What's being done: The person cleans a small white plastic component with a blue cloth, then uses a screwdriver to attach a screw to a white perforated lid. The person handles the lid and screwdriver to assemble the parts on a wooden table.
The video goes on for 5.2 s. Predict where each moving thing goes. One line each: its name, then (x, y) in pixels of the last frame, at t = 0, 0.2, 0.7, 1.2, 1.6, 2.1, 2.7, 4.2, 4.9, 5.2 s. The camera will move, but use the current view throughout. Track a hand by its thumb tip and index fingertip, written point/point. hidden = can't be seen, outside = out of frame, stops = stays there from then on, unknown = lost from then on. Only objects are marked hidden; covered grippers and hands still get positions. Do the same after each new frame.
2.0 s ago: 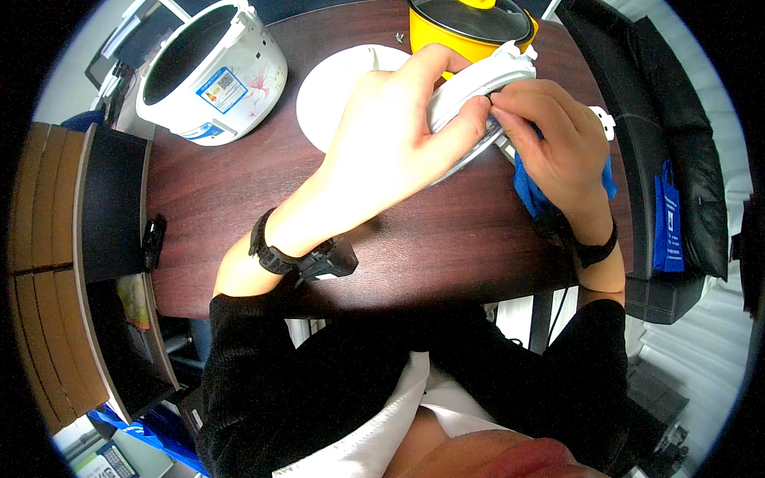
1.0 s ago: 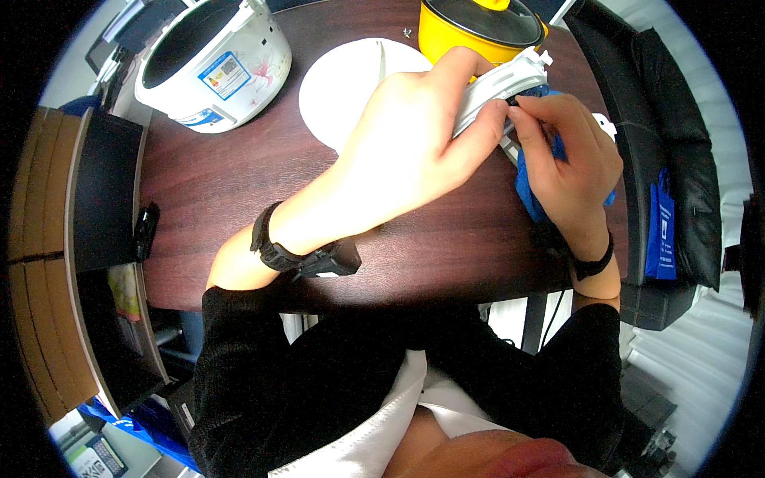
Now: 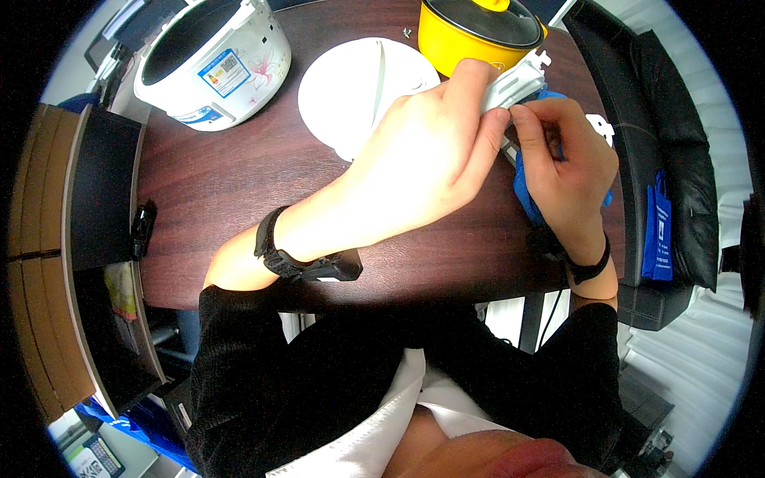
left hand: (497, 120)/(491, 87) (495, 122)/(488, 89) (497, 126)/(488, 89) (499, 129)/(490, 90) (504, 134)/(495, 92) (493, 119)/(488, 85) (500, 130)/(495, 88) (496, 139)/(492, 78) (493, 125)/(492, 78) (495, 128)/(494, 80)
right hand: (509, 110)/(524, 113) (509, 111)/(523, 114) (508, 110)/(522, 117) (514, 108)/(520, 114) (518, 111)/(520, 119) (507, 114)/(515, 106) (520, 114)/(513, 143) (504, 110)/(510, 104) (519, 104)/(506, 126) (511, 102)/(509, 108)

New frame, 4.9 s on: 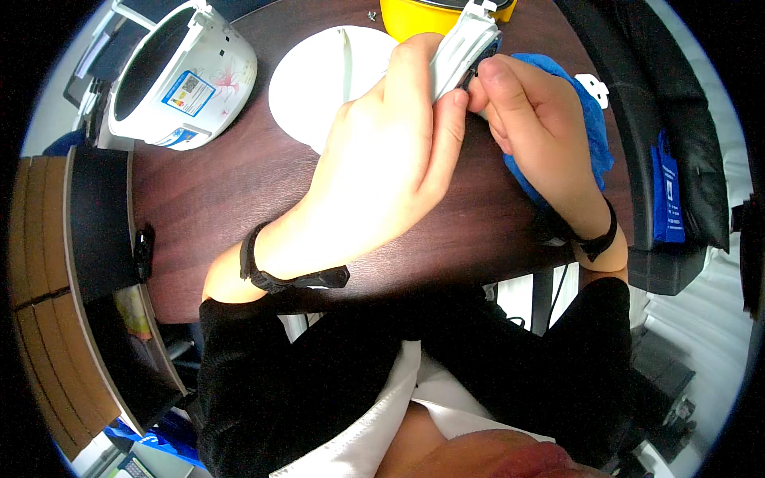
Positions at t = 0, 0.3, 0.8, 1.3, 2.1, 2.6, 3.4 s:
white perforated round lid: (461, 60) (466, 58) (458, 108) (437, 131) (255, 151) (218, 152) (408, 91)
small black screw: hidden hidden hidden hidden (443, 92) (354, 184) (354, 184)
left hand: (454, 100)/(444, 48) (457, 103)/(447, 50) (453, 83)/(442, 44) (434, 74)/(434, 52) (151, 159)/(161, 132) (104, 188)/(116, 164) (255, 146)/(263, 137)
right hand: (480, 71)/(474, 98) (470, 71)/(472, 78) (463, 70)/(468, 59) (474, 67)/(484, 58) (437, 104)/(436, 106) (326, 169)/(338, 155) (549, 18)/(494, 10)

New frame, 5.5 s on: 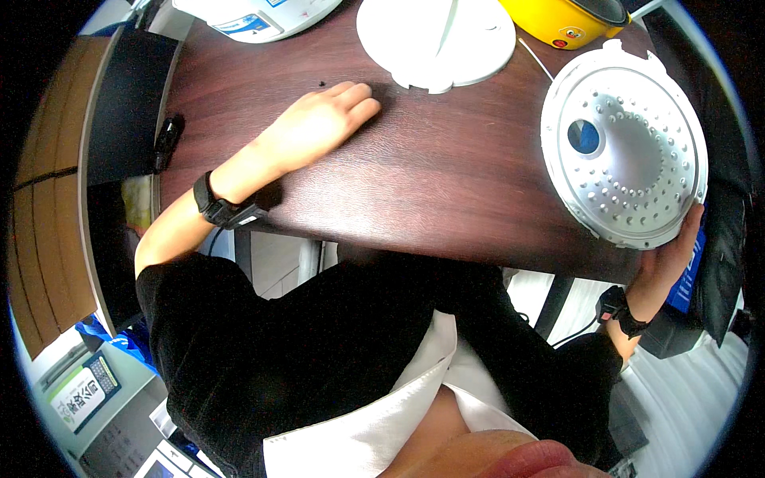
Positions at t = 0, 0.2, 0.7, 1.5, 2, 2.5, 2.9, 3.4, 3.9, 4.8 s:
white perforated round lid: (624, 146) (621, 142) (595, 155) (486, 177) (486, 178) (486, 178) (486, 178) (484, 178) (508, 150) (512, 36)
gray-handled screwdriver: (538, 62) (538, 62) (538, 62) (538, 62) (538, 62) (566, 101) (583, 101) (596, 135) (622, 99) (678, 89)
small black screw: (425, 121) (425, 121) (425, 121) (338, 89) (292, 77) (290, 68) (288, 61) stops
left hand: (357, 121)/(374, 106) (321, 106)/(336, 91) (310, 109)/(290, 79) (288, 58)/(287, 48) (282, 82)/(279, 63) (289, 58)/(286, 47) (375, 121)/(360, 99) (444, 135)/(423, 114) (517, 89)/(511, 45) (539, 17)/outside
right hand: (693, 210)/(677, 182) (693, 203)/(676, 176) (666, 194)/(647, 173) (556, 183)/(563, 170) (593, 120)/(606, 103) (571, 123)/(579, 107) (574, 114)/(573, 110) (589, 151)/(580, 146) (579, 104)/(594, 82) (648, 73)/(647, 78)

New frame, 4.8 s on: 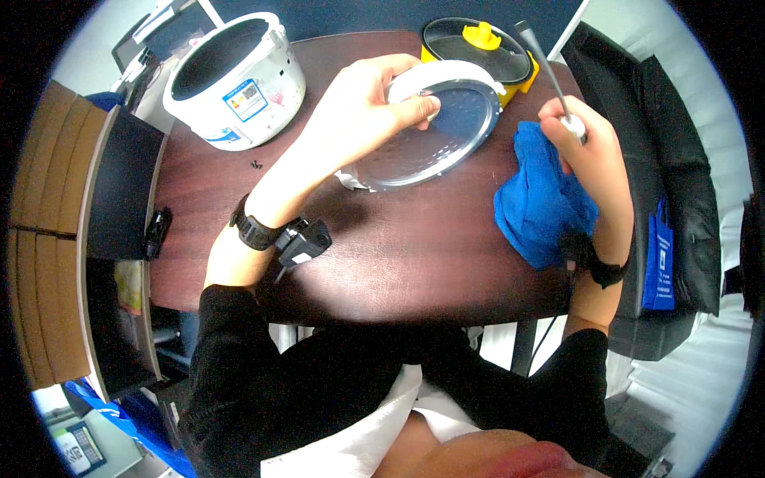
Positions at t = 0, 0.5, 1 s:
white perforated round lid: (424, 129) (417, 114) (422, 119)
gray-handled screwdriver: (568, 117) (504, 164) (507, 168)
left hand: (438, 109)/(434, 91) (430, 81)/(435, 71) (432, 85)/(436, 72)
right hand: (538, 118)/(543, 121) (502, 153)/(491, 177) (502, 147)/(504, 180)

